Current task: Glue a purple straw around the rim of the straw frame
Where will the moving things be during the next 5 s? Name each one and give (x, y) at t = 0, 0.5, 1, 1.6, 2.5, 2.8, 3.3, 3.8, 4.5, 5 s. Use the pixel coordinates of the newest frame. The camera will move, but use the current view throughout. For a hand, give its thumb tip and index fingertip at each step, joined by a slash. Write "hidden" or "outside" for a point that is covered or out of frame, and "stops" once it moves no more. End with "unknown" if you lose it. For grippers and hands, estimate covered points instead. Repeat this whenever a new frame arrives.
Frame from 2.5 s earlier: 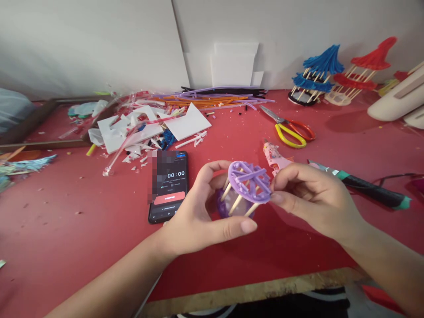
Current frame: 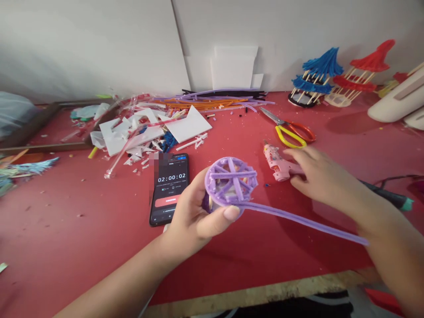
purple round frame with wooden sticks: (230, 185) (224, 184) (224, 185) (223, 185) (222, 186) (223, 185) (228, 180) (238, 191) (246, 201) (242, 197)
long purple straw: (301, 220) (299, 216) (294, 226) (301, 221) (312, 229) (307, 223) (268, 195) (272, 199) (276, 209) (274, 206)
pink hot glue gun: (284, 166) (367, 195) (332, 214) (332, 210) (296, 167) (290, 159) (282, 165) stops
left hand: (236, 207)/(234, 167) (229, 202)/(229, 170) (231, 205)/(231, 170) (227, 207)/(231, 171) (220, 208)/(227, 170) (227, 208)/(230, 169) (242, 195)/(229, 180) (252, 214)/(243, 185) (255, 222)/(249, 204) (264, 250)/(252, 190)
right hand: (296, 173)/(285, 154) (335, 198)/(319, 185) (317, 208)/(301, 195) (322, 215)/(310, 193) unknown

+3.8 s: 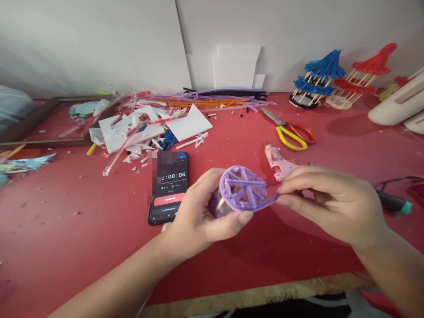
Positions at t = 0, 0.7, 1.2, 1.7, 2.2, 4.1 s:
purple round frame with wooden sticks: (239, 191) (247, 201) (243, 197) (247, 189) (242, 190) (225, 181)
long purple straw: (273, 200) (277, 210) (275, 206) (270, 202) (270, 206) (297, 227)
pink hot glue gun: (282, 164) (282, 164) (282, 164) (282, 164) (282, 164) (345, 209)
left hand: (254, 214)/(244, 185) (257, 223)/(250, 205) (265, 251)/(253, 190) (258, 222)/(251, 177) (251, 206)/(249, 185) (232, 197)/(228, 166)
right hand: (276, 196)/(280, 199) (282, 203)/(289, 213) (278, 204)/(287, 211) (269, 207)/(283, 211) (271, 211)/(279, 211) (324, 216)/(311, 200)

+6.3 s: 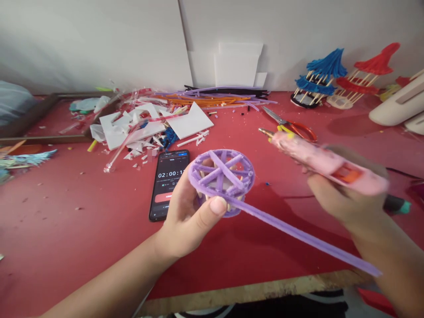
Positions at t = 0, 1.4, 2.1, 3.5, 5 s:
purple round frame with wooden sticks: (222, 179) (243, 194) (250, 197) (248, 193) (242, 192)
long purple straw: (302, 236) (280, 204) (290, 198) (283, 201) (280, 203)
pink hot glue gun: (325, 163) (291, 161) stops
left hand: (218, 200)/(223, 159) (259, 234)/(251, 181) (258, 239)/(254, 177) (256, 214)/(254, 176) (258, 212)/(249, 185)
right hand: (307, 169)/(302, 160) (272, 205)/(285, 207) (276, 206)/(291, 199) (269, 208)/(288, 201) (264, 209)/(277, 198)

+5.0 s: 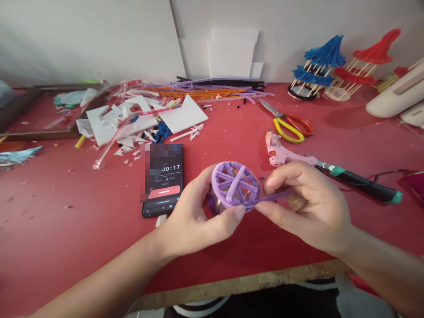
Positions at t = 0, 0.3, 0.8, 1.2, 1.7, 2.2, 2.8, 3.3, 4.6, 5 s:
purple round frame with wooden sticks: (234, 187) (229, 181) (232, 182) (231, 182) (229, 181) (223, 179) (223, 178) (220, 176) (229, 182) (230, 187)
long purple straw: (272, 197) (265, 192) (256, 195) (254, 196) (252, 193) (251, 189) (252, 190) (248, 191) (259, 193) (258, 204)
left hand: (250, 207)/(242, 180) (241, 199)/(235, 174) (245, 199)/(238, 178) (247, 197)/(237, 178) (244, 198)/(235, 175) (235, 195)/(225, 164) (237, 197)/(223, 155) (234, 193)/(223, 157) (243, 204)/(229, 162) (241, 201)/(230, 168)
right hand: (256, 204)/(270, 192) (263, 203)/(260, 211) (250, 209)/(248, 204) (251, 206)/(248, 206) (251, 207)/(247, 208) (264, 205)/(258, 211) (246, 205)/(257, 188) (265, 194)/(255, 194) (257, 194)/(257, 200) (257, 204)/(261, 218)

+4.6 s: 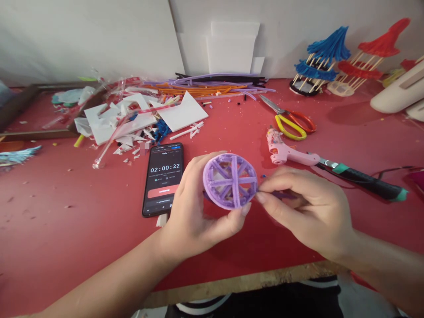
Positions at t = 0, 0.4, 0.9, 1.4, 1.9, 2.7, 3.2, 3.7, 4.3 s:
purple round frame with wooden sticks: (229, 181) (231, 186) (229, 188) (232, 176) (235, 173) (230, 180) (231, 180) (230, 179) (230, 190)
long purple straw: (261, 193) (260, 204) (257, 203) (257, 185) (269, 176) (252, 191) (251, 191) (249, 190) (254, 183)
left hand: (244, 203)/(229, 160) (242, 200)/(231, 166) (239, 195)/(228, 165) (238, 198)/(230, 157) (211, 188)/(207, 145) (237, 192)/(211, 153) (236, 196)/(210, 153) (238, 194)/(212, 149) (222, 165)/(221, 158)
right hand: (258, 193)/(259, 200) (259, 204)/(263, 218) (254, 205)/(265, 216) (257, 189)/(262, 197) (261, 176)/(260, 183) (254, 194)/(260, 206) (252, 197)/(261, 206) (252, 195)/(258, 206) (262, 181)/(252, 189)

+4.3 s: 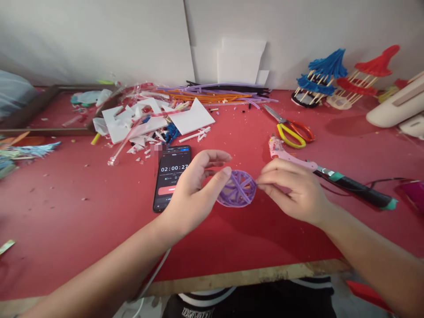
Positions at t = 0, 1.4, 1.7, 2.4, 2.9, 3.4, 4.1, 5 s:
purple round frame with wooden sticks: (237, 189) (228, 192) (225, 194) stops
long purple straw: (258, 184) (257, 167) (258, 163) (258, 163) (257, 163) (257, 164) (250, 169) (251, 158)
left hand: (231, 166)/(230, 160) (239, 185)/(237, 166) (235, 158)/(237, 153) (225, 136)/(232, 143) (219, 122)/(227, 127) (221, 123)/(218, 128) (234, 125)/(218, 139) (239, 169)/(245, 160)
right hand: (265, 182)/(256, 189) (251, 178)/(246, 182) (249, 174)/(243, 179) (247, 174)/(240, 180) (247, 175)/(242, 180) (248, 175)/(241, 181) (245, 172)/(240, 179) (245, 174)/(235, 155)

